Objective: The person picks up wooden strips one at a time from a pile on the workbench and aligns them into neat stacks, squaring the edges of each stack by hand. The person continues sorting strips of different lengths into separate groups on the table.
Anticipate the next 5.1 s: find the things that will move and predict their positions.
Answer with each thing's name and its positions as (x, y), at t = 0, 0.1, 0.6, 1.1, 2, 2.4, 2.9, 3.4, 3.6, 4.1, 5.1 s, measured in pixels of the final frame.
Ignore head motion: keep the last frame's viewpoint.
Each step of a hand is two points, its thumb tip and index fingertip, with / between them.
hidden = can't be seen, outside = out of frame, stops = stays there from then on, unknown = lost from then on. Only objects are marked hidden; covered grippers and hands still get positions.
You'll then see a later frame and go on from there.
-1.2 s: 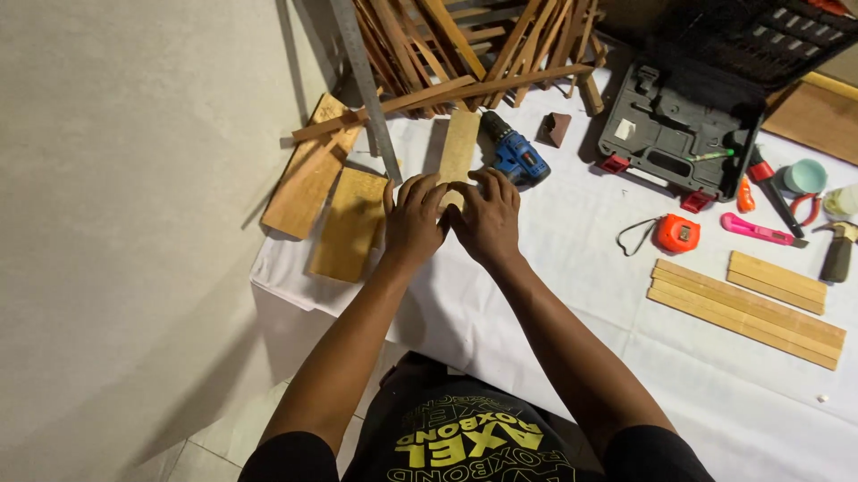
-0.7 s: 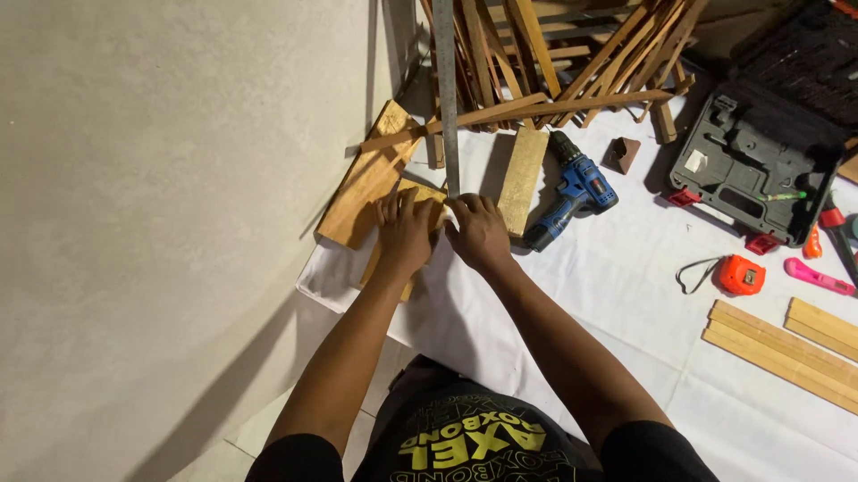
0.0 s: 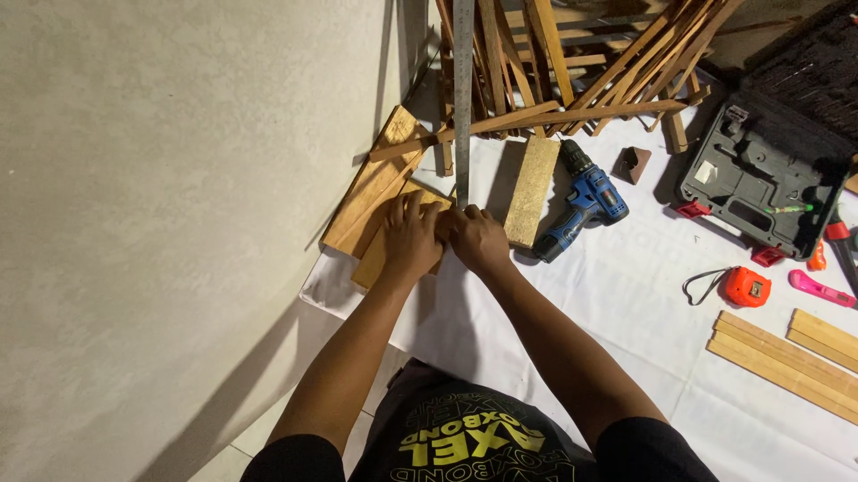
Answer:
thin light wooden strip: hidden hidden (441, 252) (453, 240) (456, 249) (453, 235) (453, 226) (457, 245) (455, 250) (465, 253) (455, 222)
thin brown wooden strip: hidden hidden hidden (452, 209) (442, 191) (439, 181) (447, 176) (432, 215) (429, 216) (435, 217) hidden
left hand: (436, 242)/(437, 203) (437, 236)/(436, 199) (432, 231)/(438, 204) (439, 225)/(441, 208) (441, 204)/(444, 197) (442, 187)/(440, 182) (442, 182)/(449, 171) (434, 220)/(427, 201) (433, 224)/(427, 206) (438, 226)/(434, 204) (455, 194)/(449, 180)
right hand: (451, 234)/(450, 213) (449, 233)/(455, 207) (445, 238)/(440, 223) (441, 242)/(454, 228) (460, 229)/(462, 210) (458, 218)/(455, 214) (459, 214)/(452, 211) (448, 249)/(459, 232) (450, 244)/(456, 233) (455, 235)/(465, 234) (470, 222)/(459, 223)

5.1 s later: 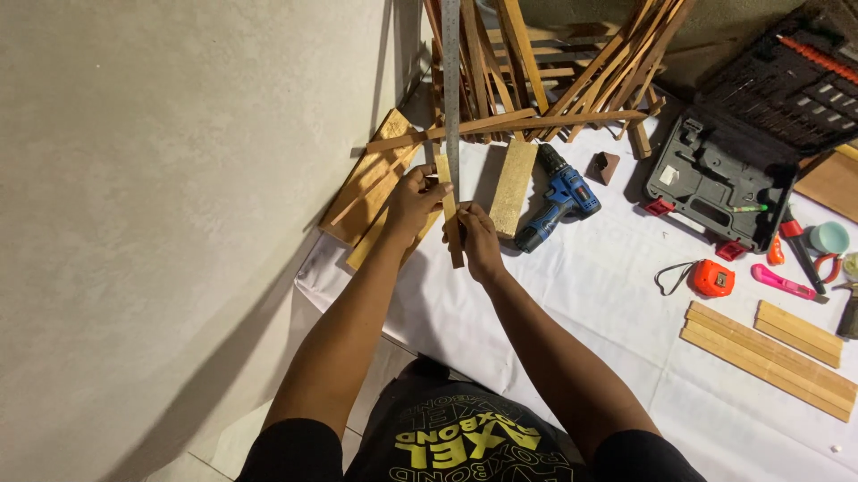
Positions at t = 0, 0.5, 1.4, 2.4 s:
thin light wooden strip: (449, 212) (444, 200) (636, 313) (766, 410)
left hand: (450, 184)/(444, 172) (435, 176)/(441, 161) (615, 285)/(622, 272) (742, 399)/(741, 380)
right hand: (463, 211)/(453, 212) (455, 207)/(446, 206) (650, 341)/(657, 331) (791, 444)/(803, 434)

